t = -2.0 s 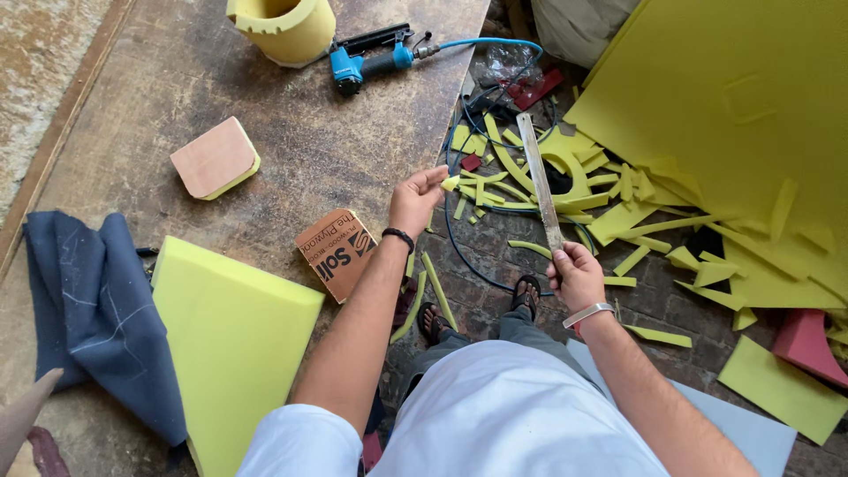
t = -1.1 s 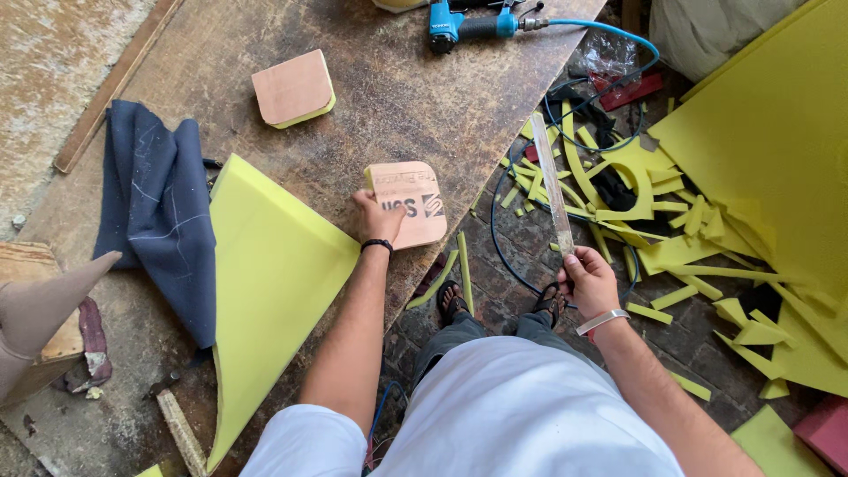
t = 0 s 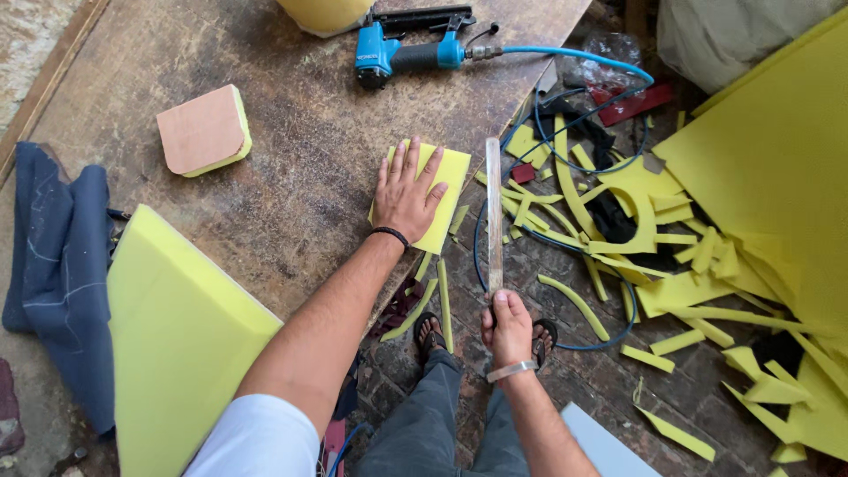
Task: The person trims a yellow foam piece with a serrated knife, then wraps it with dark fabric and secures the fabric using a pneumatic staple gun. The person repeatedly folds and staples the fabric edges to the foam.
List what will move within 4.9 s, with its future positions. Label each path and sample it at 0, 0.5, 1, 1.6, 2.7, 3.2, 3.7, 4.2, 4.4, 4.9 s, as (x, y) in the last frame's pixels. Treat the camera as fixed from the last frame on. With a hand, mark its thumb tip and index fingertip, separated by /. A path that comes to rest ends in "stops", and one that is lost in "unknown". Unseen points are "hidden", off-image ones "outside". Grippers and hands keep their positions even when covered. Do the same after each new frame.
long flat metal blade knife: (494, 219) (481, 205) (460, 193) (420, 294) (476, 213) (466, 199) (454, 266) (446, 272) (459, 214) (457, 264)
small wooden block padded with yellow foam: (421, 196) (452, 183) (436, 194) (424, 216) (428, 228) (434, 225) (424, 237) (401, 235) (415, 231) (420, 228)
L-shaped yellow foam strip: hidden hidden hidden hidden hidden hidden (460, 212) (444, 187) (437, 161) (448, 176)
left hand: (446, 182)/(439, 145) (465, 172)/(460, 140) (452, 183)/(449, 150) (431, 197)/(434, 166) (453, 221)/(452, 189) (456, 219)/(453, 187) (443, 224)/(443, 201) (411, 209)/(394, 189) (412, 207)/(387, 189) (416, 204)/(397, 178)
right hand: (502, 292)/(488, 298) (480, 263)/(472, 270) (459, 265)/(451, 274) (417, 359)/(408, 365) (495, 282)/(488, 289) (480, 285)/(472, 296) (460, 332)/(455, 342) (451, 335)/(445, 339) (460, 300)/(452, 308) (467, 320)/(460, 332)

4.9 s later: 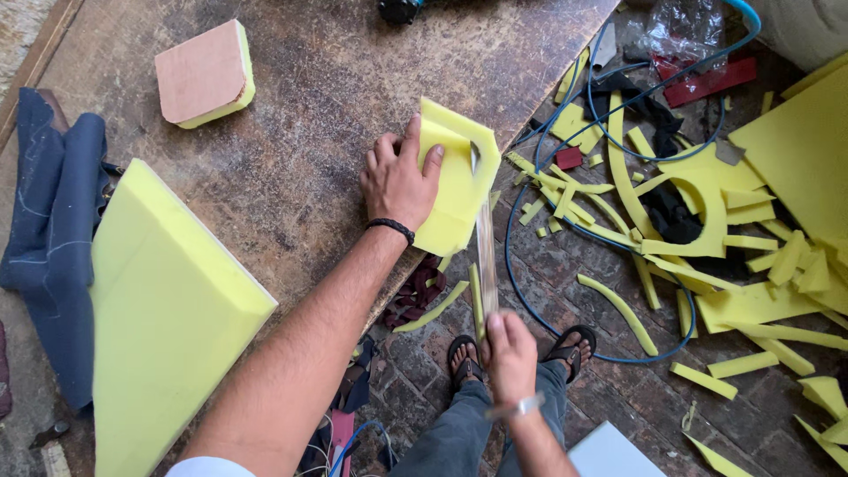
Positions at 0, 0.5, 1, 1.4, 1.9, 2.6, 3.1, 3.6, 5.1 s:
long flat metal blade knife: (485, 236) (476, 261) (477, 203) (505, 173) (502, 149) (480, 185) (540, 146) (769, 83) outside
small wooden block padded with yellow foam: (440, 182) (437, 180) (421, 176) (440, 167) (438, 167) (436, 164) (387, 211) (371, 223) (296, 207)
L-shaped yellow foam strip: (480, 135) (475, 125) (477, 72) (477, 72) (477, 72) (477, 72) (477, 72) outside hidden
L-shaped yellow foam strip: hidden hidden (478, 195) (485, 120) (489, 115) (473, 72) outside hidden hidden
left hand: (437, 152)/(414, 118) (427, 153)/(403, 122) (402, 165)/(362, 159) (435, 165)/(444, 130) (476, 164)/(458, 117) (452, 152)/(444, 110) (377, 213)/(352, 158) (328, 309)/(276, 170) (251, 185)/(119, 161)
right hand: (494, 308)/(484, 322) (490, 336)/(480, 347) (490, 306)/(481, 319) (509, 278)/(498, 287) (523, 251)/(513, 267) (499, 288)/(487, 299) (611, 256)/(583, 268) (674, 226)/(661, 225) outside

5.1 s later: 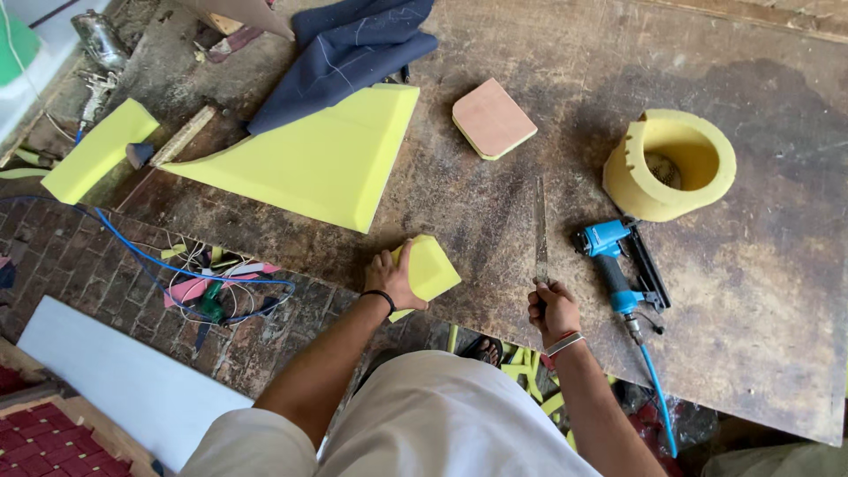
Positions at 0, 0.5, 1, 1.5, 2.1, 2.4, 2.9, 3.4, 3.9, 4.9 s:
long flat metal blade knife: (541, 232) (548, 184) (535, 193) stops
small wooden block padded with yellow foam: (421, 274) (419, 192) (432, 118) (447, 115) (502, 25) outside (494, 11) stops
small wooden block padded with yellow foam: (493, 119) (493, 119) (493, 119) (475, 136) (499, 91) (502, 17) (527, 41) stops
navy and brown two-sided fabric: (347, 56) (347, 56) (347, 56) (347, 56) (347, 56) (365, 62) (369, 68) (386, 109) (392, 136) (420, 184)
large triangular yellow foam panel: (325, 156) (325, 156) (325, 156) (325, 156) (325, 156) (325, 156) (343, 174) (397, 222) (338, 245) (338, 245)
left hand: (420, 309)/(407, 238) (425, 188)/(396, 163) (423, 83)/(427, 108) (451, 89)/(437, 93) (418, 78)/(416, 72) (353, 78)/(336, 53) (335, 119)/(311, 81) (360, 176)/(355, 152) (414, 182)/(412, 168) (335, 219)/(328, 177)
right hand: (540, 283)/(536, 284) (530, 216)/(552, 212) (486, 89)/(526, 54) (443, 86)/(467, 88) (489, 4)/(503, 14) (472, 33)/(468, 41) (445, 163)/(443, 168) (448, 188)/(451, 190) (414, 240)/(438, 190) (399, 222)/(396, 197)

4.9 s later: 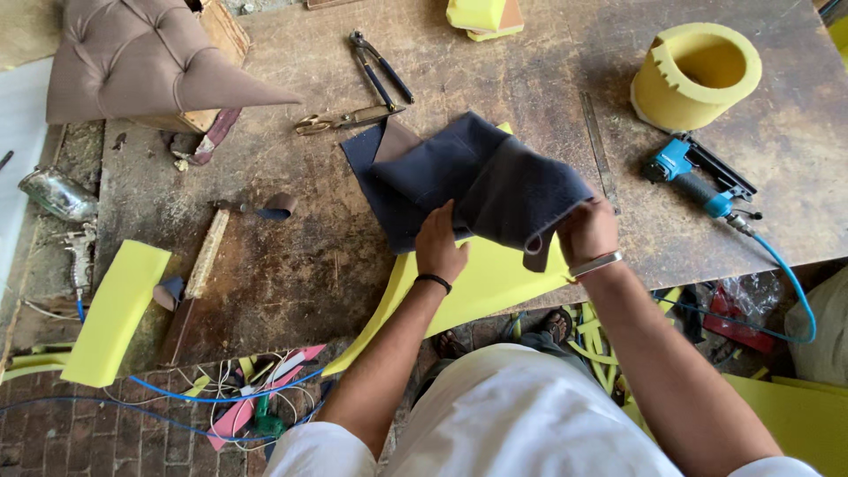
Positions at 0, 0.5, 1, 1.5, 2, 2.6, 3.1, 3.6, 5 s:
navy and brown two-sided fabric: (470, 183) (563, 141) (448, 133) (464, 152) (456, 173) (451, 173) (432, 206) (434, 208) (415, 182)
left hand: (469, 238)/(449, 198) (275, 208)/(279, 205) (239, 183)/(238, 179) (306, 283)/(305, 270) (294, 272)/(294, 271) (179, 228)/(172, 231) (229, 223)/(238, 223) (346, 322)/(323, 337) (239, 285)/(232, 281)
right hand: (574, 201)/(564, 177) outside outside (674, 123)/(668, 129) (656, 161)/(648, 150) outside (518, 133)/(526, 95) (578, 243)/(561, 206) (600, 210)/(599, 206)

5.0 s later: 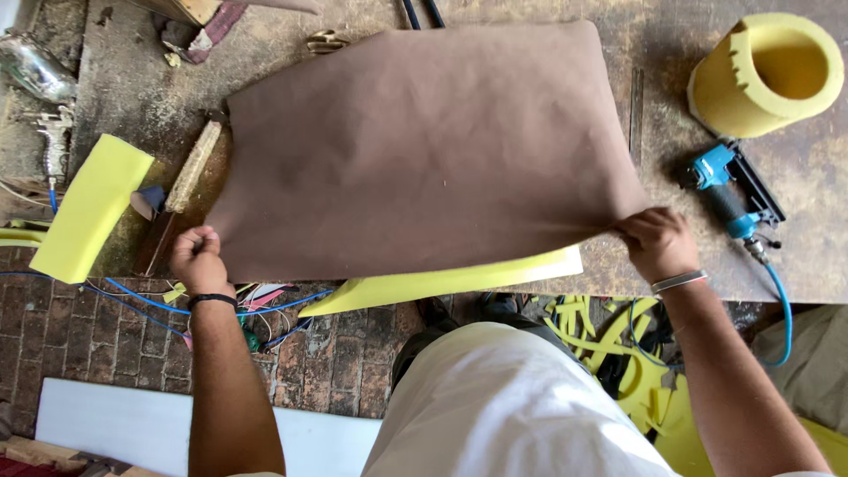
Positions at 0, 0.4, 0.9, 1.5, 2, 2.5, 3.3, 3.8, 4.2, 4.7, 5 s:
navy and brown two-sided fabric: (424, 152) (425, 156) (431, 159) (434, 146) (436, 129) (429, 132) (424, 133) (435, 161) (443, 163) (454, 179) (459, 179)
left hand: (214, 228)/(206, 224) (223, 256)/(219, 244) (350, 260)/(352, 234) (360, 209)/(356, 196) (347, 180)/(341, 158) (397, 210)/(388, 177) (392, 218)/(395, 211) (405, 256)/(413, 244) (408, 257)/(415, 249) stops
right hand: (617, 229)/(617, 224) (598, 205)/(597, 208) (562, 234)/(556, 198) (559, 174)/(562, 164) (561, 135)/(565, 117) (503, 191)/(502, 162) (509, 192)/(515, 191) (524, 232)/(527, 235) (548, 222)/(538, 218) (578, 242)/(582, 245) (595, 233)/(593, 234)

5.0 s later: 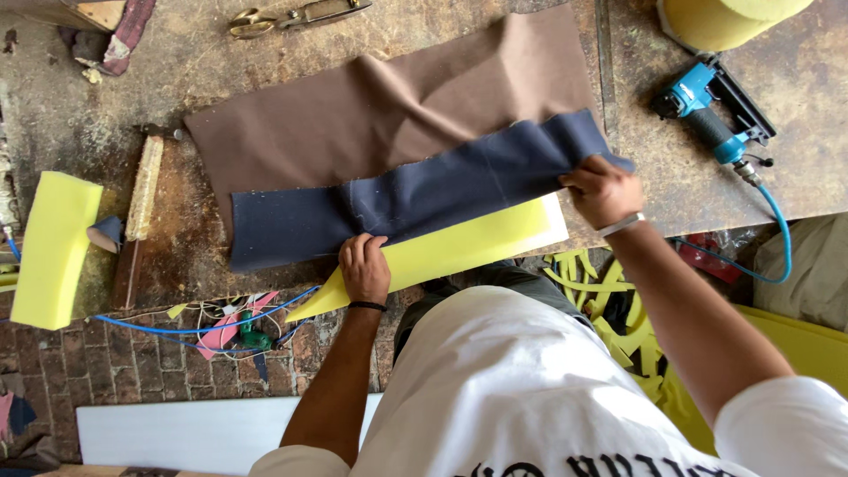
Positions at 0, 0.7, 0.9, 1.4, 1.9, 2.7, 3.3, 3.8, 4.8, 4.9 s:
navy and brown two-sided fabric: (411, 148) (408, 147) (407, 146) (405, 147) (410, 153) (421, 106) (426, 121) (428, 135) (403, 140) (401, 137)
left hand: (378, 246)/(381, 237) (373, 242)/(378, 239) (373, 242)/(378, 240) (370, 246)/(377, 244) (369, 255)/(376, 250) (472, 118)/(448, 85) (473, 134)/(449, 98) (505, 169)/(503, 129) (482, 145)/(468, 134) (495, 142)/(481, 128)
right hand: (567, 181)/(564, 183) (562, 198)/(556, 197) (562, 197)/(556, 196) (564, 197)/(557, 198) (563, 204)/(558, 202) outside (567, 46)/(594, 1) (599, 151)/(619, 141) (534, 162)/(545, 150) (540, 154)/(555, 145)

